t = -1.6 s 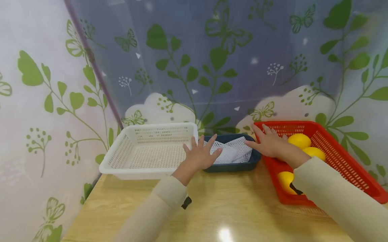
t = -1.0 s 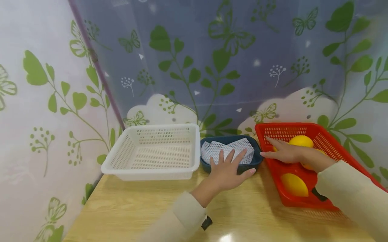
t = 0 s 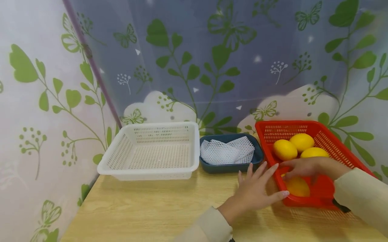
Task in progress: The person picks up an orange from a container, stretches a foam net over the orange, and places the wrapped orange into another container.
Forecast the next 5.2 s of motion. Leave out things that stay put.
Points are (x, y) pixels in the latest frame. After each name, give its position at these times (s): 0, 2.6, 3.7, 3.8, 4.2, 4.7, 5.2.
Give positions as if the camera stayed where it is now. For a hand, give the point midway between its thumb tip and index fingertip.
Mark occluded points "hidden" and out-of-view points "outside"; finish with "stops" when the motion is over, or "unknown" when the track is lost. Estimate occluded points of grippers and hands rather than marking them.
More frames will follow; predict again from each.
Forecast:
yellow orange: (296, 185) (293, 177) (256, 166) (251, 171) (238, 181) (230, 185) (228, 186)
left hand: (279, 174) (274, 171) (238, 154) (237, 157) (230, 166) (227, 173) (224, 175)
right hand: (277, 170) (281, 170) (249, 166) (244, 169) (232, 178) (225, 181) (228, 182)

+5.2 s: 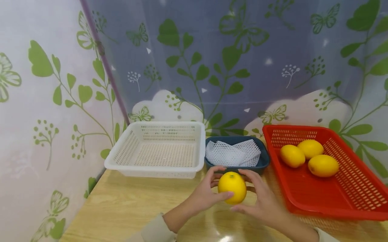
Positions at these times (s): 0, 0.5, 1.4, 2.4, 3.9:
yellow orange: (232, 188) (230, 190) (228, 200) (227, 204) (227, 204)
left hand: (228, 177) (227, 183) (224, 193) stops
right hand: (232, 184) (230, 185) (226, 196) (228, 179) (229, 141)

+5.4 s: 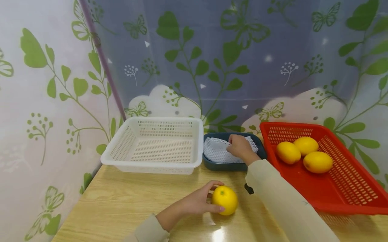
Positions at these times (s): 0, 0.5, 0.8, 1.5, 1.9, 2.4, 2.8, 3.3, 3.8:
white foam net sleeve: (222, 151) (223, 149) (227, 151) (234, 163) (233, 165) (232, 169) (232, 168) (231, 169) (236, 178)
left hand: (223, 192) (222, 192) (222, 192) (220, 185) (214, 166) (216, 163) (216, 167) (212, 165) (219, 167)
right hand: (228, 145) (230, 142) (234, 145) (243, 155) (244, 161) (242, 165) (240, 165) (243, 153) unknown

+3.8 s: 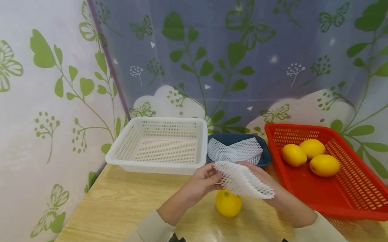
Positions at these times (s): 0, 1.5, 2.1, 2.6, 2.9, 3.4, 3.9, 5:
yellow orange: (229, 202) (229, 202) (229, 202) (229, 202) (229, 202) (229, 199) (229, 186) (227, 167)
white foam net sleeve: (241, 179) (232, 187) (229, 191) (228, 195) (228, 199) (227, 193) (229, 177) (226, 158)
left hand: (223, 168) (220, 177) (215, 184) (214, 189) (215, 192) (217, 187) (215, 175) (215, 157)

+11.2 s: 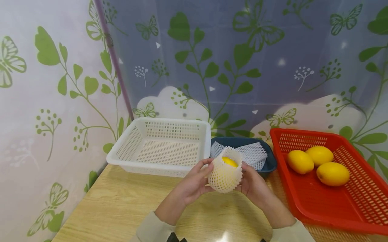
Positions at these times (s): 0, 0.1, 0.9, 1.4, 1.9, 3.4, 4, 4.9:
left hand: (213, 161) (214, 161) (214, 159) (214, 160) (215, 162) (221, 165) (219, 166) (215, 161)
right hand: (234, 160) (235, 159) (237, 159) (235, 161) (237, 159) (234, 163) (229, 166) (228, 165)

